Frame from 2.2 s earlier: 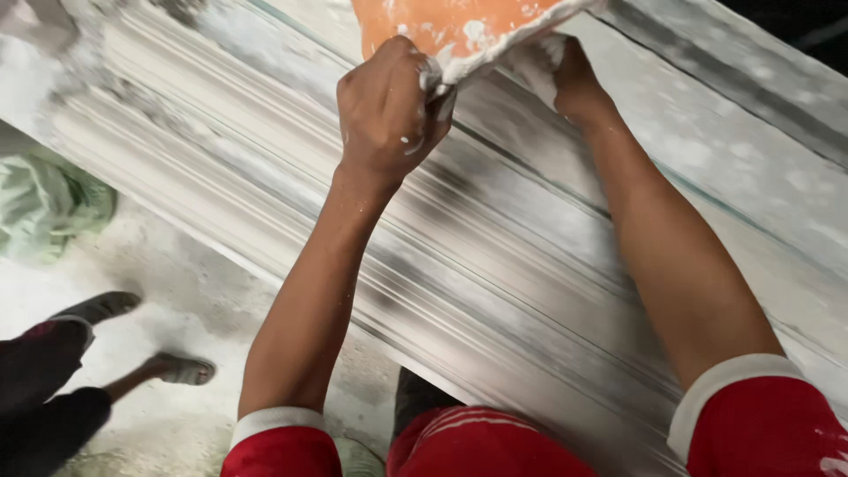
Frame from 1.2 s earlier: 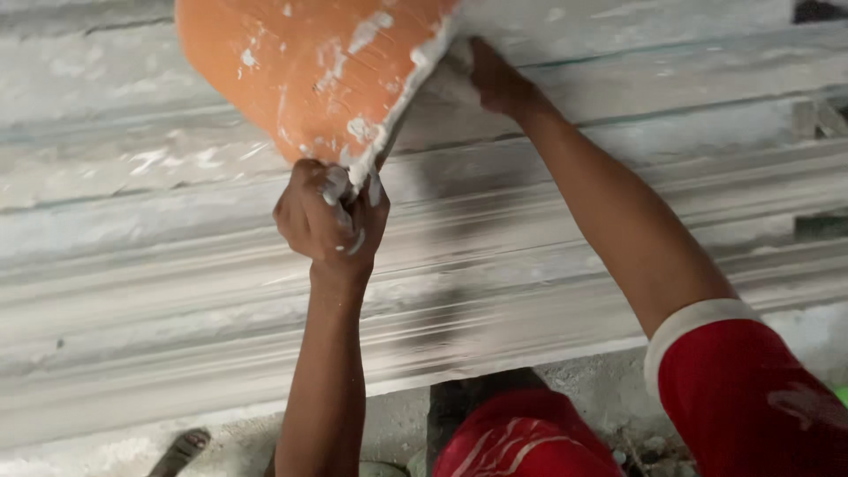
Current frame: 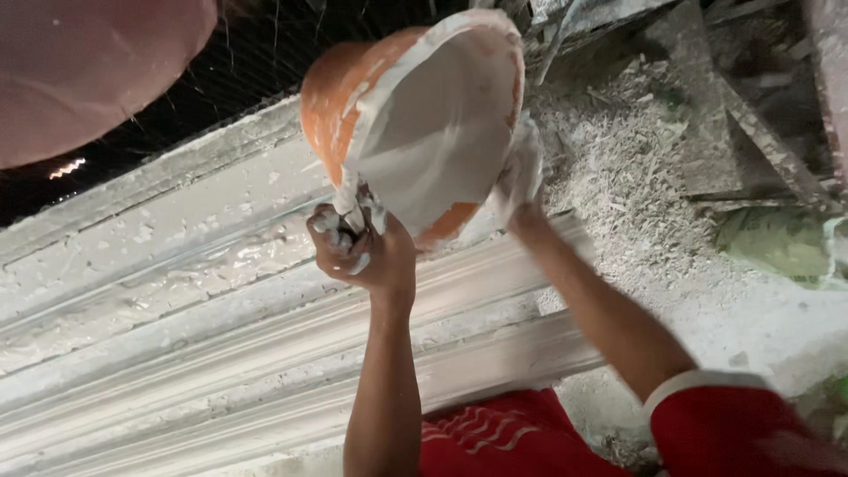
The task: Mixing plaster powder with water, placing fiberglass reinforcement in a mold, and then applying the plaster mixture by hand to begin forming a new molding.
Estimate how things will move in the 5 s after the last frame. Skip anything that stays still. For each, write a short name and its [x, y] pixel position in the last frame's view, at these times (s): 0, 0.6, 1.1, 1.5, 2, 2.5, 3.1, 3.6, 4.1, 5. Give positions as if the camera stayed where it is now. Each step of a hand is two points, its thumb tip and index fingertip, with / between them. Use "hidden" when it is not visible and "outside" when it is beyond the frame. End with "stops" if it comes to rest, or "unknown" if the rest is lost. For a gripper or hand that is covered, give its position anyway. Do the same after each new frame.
orange plastic bucket: [413, 130] [363, 204] [351, 264] [330, 275] [328, 268] [343, 233] [298, 242] [95, 444] outside outside
left hand: [372, 207]/[361, 239] [309, 270]/[301, 282] [297, 311]/[290, 323] [272, 324]/[270, 330] [277, 313]/[275, 334] [366, 284]/[344, 298] [272, 318]/[266, 332] outside outside outside
right hand: [517, 119]/[509, 121] [436, 163]/[441, 147] [325, 250]/[329, 245] [370, 250]/[380, 252] [365, 236]/[370, 232] [358, 230]/[365, 235] [347, 203]/[336, 204] [347, 191]/[342, 210] [175, 263]/[181, 278] outside

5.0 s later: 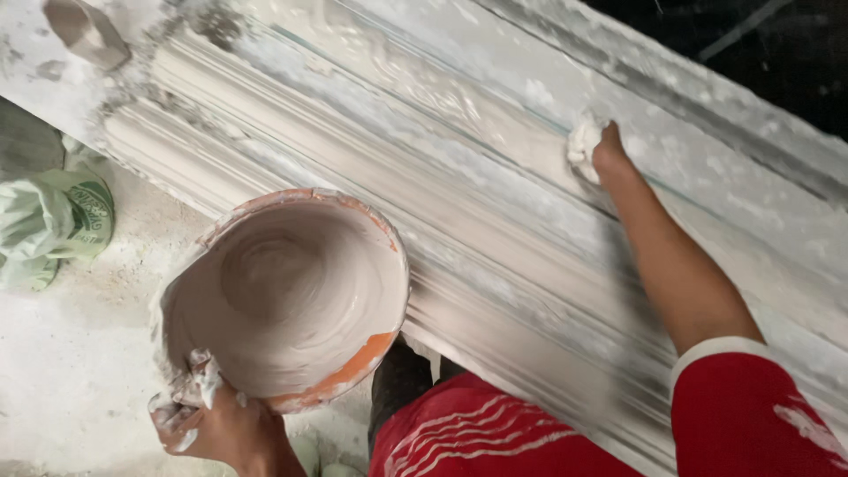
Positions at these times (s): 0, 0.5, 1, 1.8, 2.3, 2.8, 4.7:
orange plastic bucket: [282, 299] [132, 172] [98, 129] outside outside outside outside
left hand: [208, 397]/[201, 425] outside/[19, 229] outside outside outside outside outside
right hand: [600, 117]/[587, 132] [397, 7]/[392, 23] outside outside [301, 1]/[304, 4] outside/[399, 9] outside

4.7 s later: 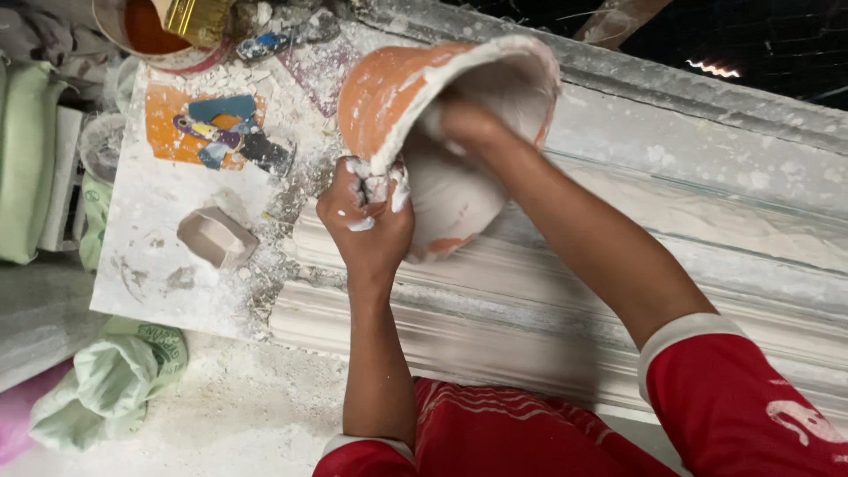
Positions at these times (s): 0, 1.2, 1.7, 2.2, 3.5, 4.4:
orange plastic bucket: [448, 135] [415, 86] [141, 166] [82, 274] [14, 301] [14, 301]
blue profile scraper plate: [215, 152] [215, 152] [215, 152] [215, 152] [215, 152] [177, 159]
left hand: [397, 176]/[386, 183] [340, 164]/[337, 185] [88, 293]/[81, 297] [62, 402]/[46, 384] [212, 180]/[188, 155] [190, 177]/[167, 164]
right hand: [421, 122]/[433, 111] [387, 134]/[405, 154] [470, 115]/[479, 134] [362, 100]/[383, 130] [389, 136]/[393, 155] [462, 129]/[460, 137]

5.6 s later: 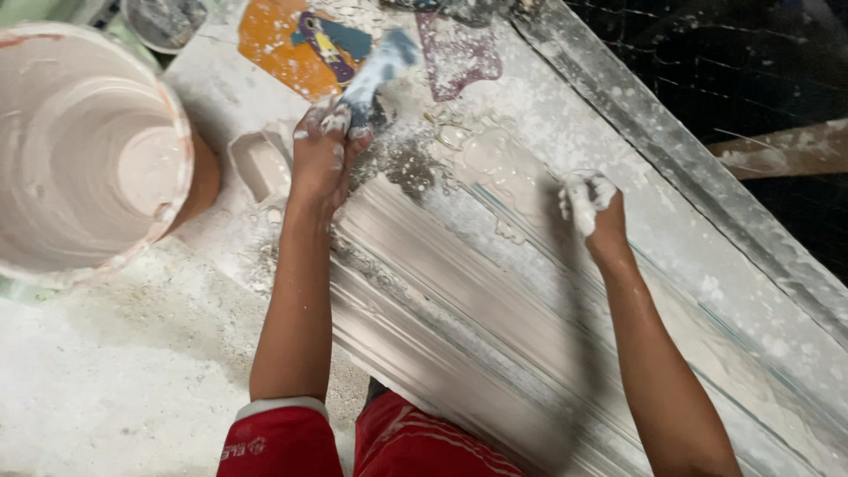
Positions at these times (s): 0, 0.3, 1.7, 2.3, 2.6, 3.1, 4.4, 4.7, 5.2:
blue profile scraper plate: [376, 72] [378, 112] [463, 137] [473, 144] [482, 151] [477, 147] [653, 279] [724, 339] [825, 414]
left hand: [346, 113]/[347, 108] [383, 173]/[346, 167] [461, 190]/[456, 182] [472, 198]/[457, 173] [477, 200]/[461, 175] [472, 197]/[456, 170] [646, 334]/[655, 309] [719, 393]/[729, 374] [804, 464]/[834, 450]
right hand: [572, 183]/[563, 187] [551, 192]/[548, 181] [477, 147]/[492, 138] [473, 158]/[476, 111] [522, 177]/[527, 159] [519, 176]/[523, 158] [672, 314]/[672, 289] [736, 366]/[736, 346] [841, 443]/[832, 422]

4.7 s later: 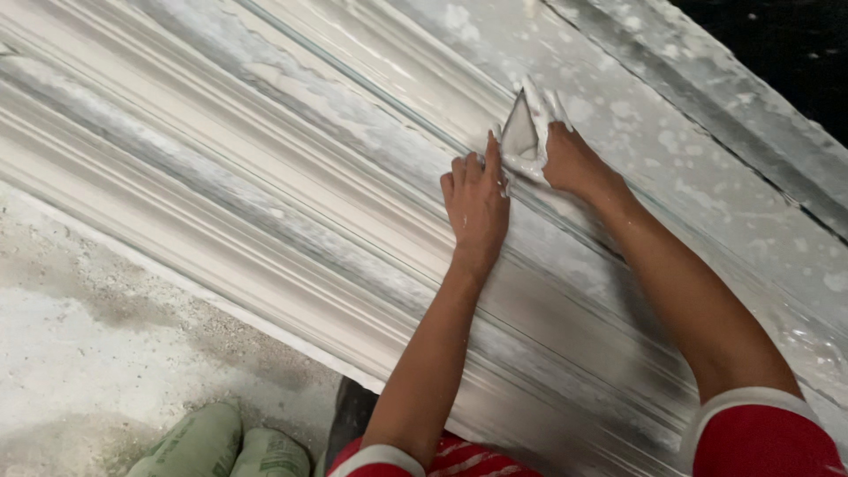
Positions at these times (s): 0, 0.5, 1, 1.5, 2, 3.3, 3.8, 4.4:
blue profile scraper plate: [511, 117] [662, 208] [801, 314] outside outside outside outside [558, 210]
left hand: [503, 185]/[492, 142] [637, 275]/[660, 241] [782, 371]/[804, 344] outside outside outside outside [567, 270]/[548, 260]
right hand: [548, 164]/[551, 141] [695, 250]/[686, 229] [815, 343]/[803, 314] outside outside outside outside [731, 213]/[735, 185]

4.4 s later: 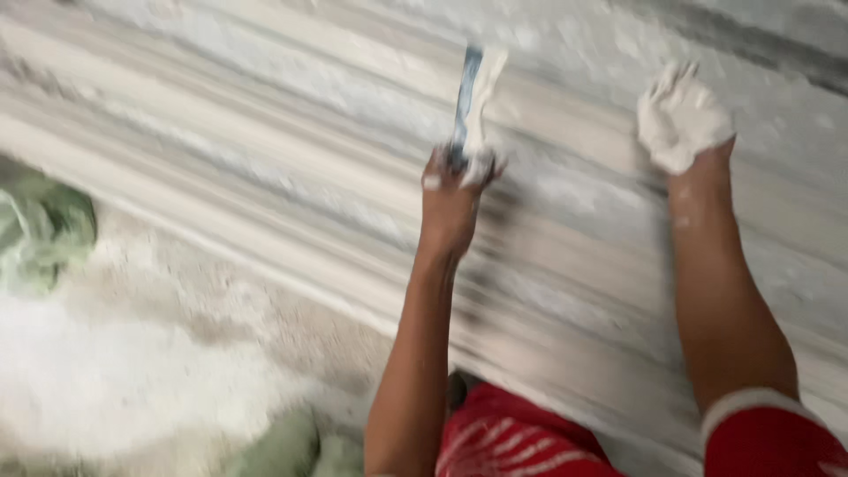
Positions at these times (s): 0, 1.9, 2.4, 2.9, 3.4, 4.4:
blue profile scraper plate: [470, 103] outside outside outside outside outside
left hand: [490, 156]/[481, 158] outside [121, 13]/outside outside outside [118, 6]/outside
right hand: [696, 102]/[696, 75] outside outside outside outside outside

